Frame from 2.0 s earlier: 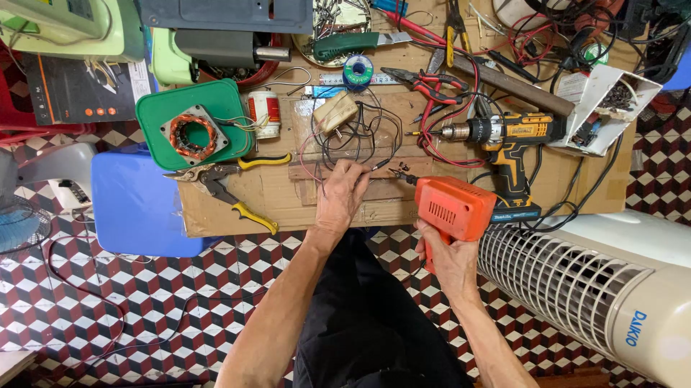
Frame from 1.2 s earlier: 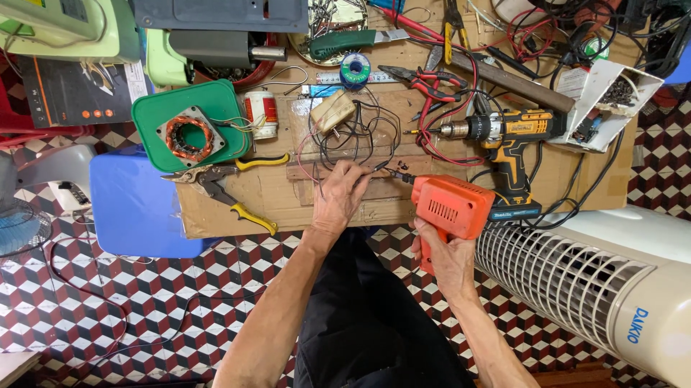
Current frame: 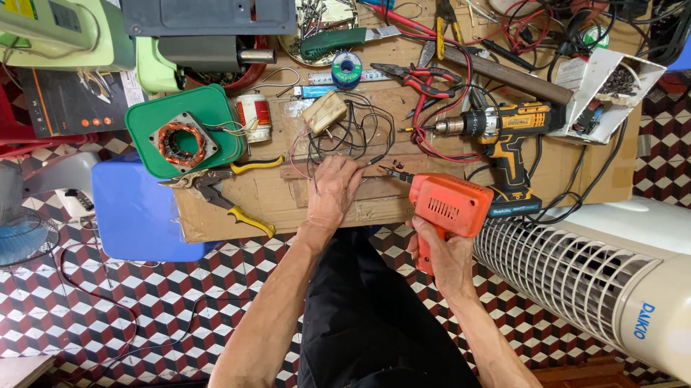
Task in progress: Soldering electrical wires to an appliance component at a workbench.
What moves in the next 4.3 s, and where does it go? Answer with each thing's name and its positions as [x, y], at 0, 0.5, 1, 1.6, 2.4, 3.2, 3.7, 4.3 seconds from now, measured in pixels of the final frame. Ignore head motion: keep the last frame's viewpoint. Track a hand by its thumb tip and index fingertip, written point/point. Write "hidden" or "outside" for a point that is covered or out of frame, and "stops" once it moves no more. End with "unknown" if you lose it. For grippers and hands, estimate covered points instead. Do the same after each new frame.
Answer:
orange soldering gun: [447, 205] [447, 204] [442, 202] [444, 204] [437, 203] stops
right hand: [419, 219]/[417, 214] [419, 218]/[416, 214] [415, 217]/[413, 213] [415, 218]/[412, 214] [408, 217]/[406, 220] stops

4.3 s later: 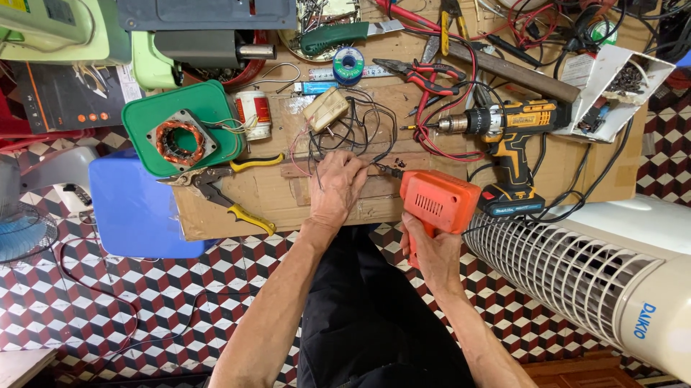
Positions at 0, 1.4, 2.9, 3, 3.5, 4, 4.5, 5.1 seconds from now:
orange soldering gun: [437, 202] [439, 201] [464, 242] [467, 246] [492, 254] [489, 249] [482, 227] [476, 219]
left hand: [366, 169]/[365, 165] [367, 169]/[366, 165] [364, 169]/[362, 165] [363, 170]/[362, 165] [368, 161]/[366, 157] [366, 167]/[364, 161] [364, 162]/[361, 156] [363, 152]/[363, 152]
right hand: [407, 215]/[404, 221] [410, 215]/[406, 218] [433, 253]/[427, 254] [436, 256]/[430, 257] [464, 263]/[443, 273] [469, 255]/[454, 259] [462, 235]/[445, 240] [456, 229]/[440, 233]

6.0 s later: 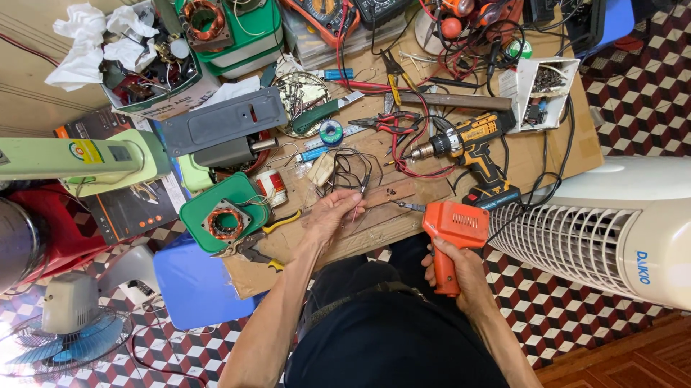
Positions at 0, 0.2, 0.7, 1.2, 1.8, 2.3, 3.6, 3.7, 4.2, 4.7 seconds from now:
orange soldering gun: [455, 225] [447, 224] [444, 217] [447, 211] [439, 212] [439, 212] [426, 212] stops
left hand: [355, 196]/[358, 193] [364, 202]/[365, 202] stops
right hand: [438, 240]/[430, 248] [429, 241]/[422, 252] [422, 231]/[416, 238] [426, 224]/[422, 233] [421, 229]/[424, 236] [419, 228]/[421, 242] [405, 228]/[401, 241] stops

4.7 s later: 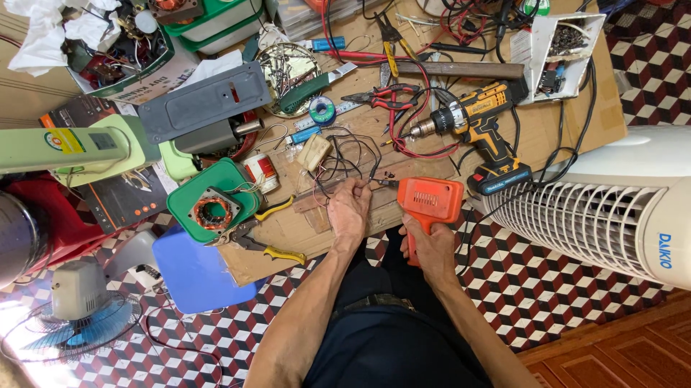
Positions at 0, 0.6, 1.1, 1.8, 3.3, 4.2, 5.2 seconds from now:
orange soldering gun: [429, 199] [428, 199] [430, 199] [440, 211] [430, 200] [489, 217] [570, 143]
right hand: [406, 216]/[402, 231] [406, 217]/[403, 229] [407, 217]/[404, 229] [419, 227]/[414, 233] [409, 216]/[406, 225] [468, 225]/[456, 230] [590, 151]/[551, 149]

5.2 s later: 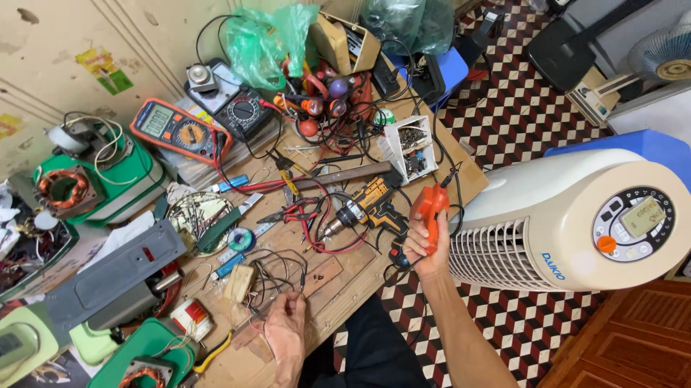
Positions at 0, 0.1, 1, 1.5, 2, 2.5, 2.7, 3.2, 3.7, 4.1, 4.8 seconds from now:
thin black and red wires with beige adapter: [268, 282] [268, 281] [265, 281] [272, 281] [273, 277] [278, 276] [275, 277] [261, 298] [257, 310] [277, 306] [278, 292]
left hand: [301, 298]/[296, 297] [302, 298]/[297, 297] [298, 298]/[293, 296] [306, 298]/[300, 296] [307, 293]/[299, 292] [309, 299]/[302, 296] [300, 294]/[296, 293] [277, 318]/[278, 310] [241, 312]/[248, 292] [277, 311]/[276, 301] [293, 308]/[287, 300]
right hand: [445, 211]/[420, 218] [447, 204]/[420, 208] [407, 211]/[400, 231] [400, 221]/[400, 243] [371, 284]/[373, 294] [356, 283]/[357, 293] [347, 276]/[345, 286] [284, 271]/[282, 274] [290, 285]/[289, 294] [273, 294]/[268, 291] [251, 219]/[242, 229]

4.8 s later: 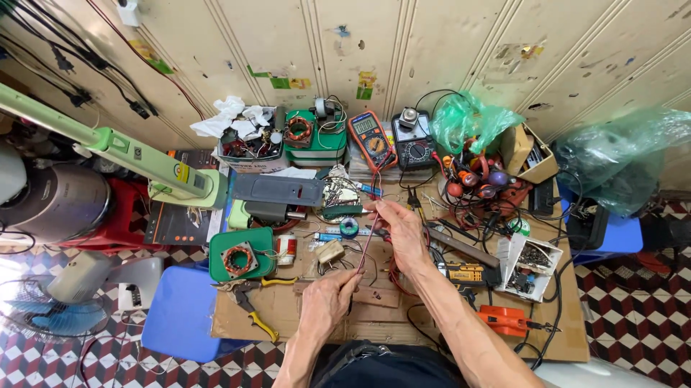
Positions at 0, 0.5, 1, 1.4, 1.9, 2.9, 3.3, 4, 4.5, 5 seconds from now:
thin black and red wires with beige adapter: [357, 261] [344, 252] [327, 257] [326, 261] [324, 263] [350, 257] [351, 261] [341, 262] [348, 264] [356, 258]
left hand: [358, 278]/[357, 272] [338, 277]/[338, 272] [332, 223]/[336, 211] [331, 225]/[333, 218] [316, 222]/[321, 214] [348, 240]/[354, 246] [344, 255]/[342, 249] [335, 249]/[332, 236] [338, 260]/[342, 239] [358, 268]/[361, 260]
right hand: [380, 204]/[368, 206] [361, 212]/[352, 214] [332, 234]/[328, 242] [331, 243]/[334, 254] [327, 242]/[328, 239] [358, 237]/[352, 231] [359, 252]/[354, 246] [350, 250]/[350, 247] [355, 258]/[352, 261] [374, 253]/[372, 258]

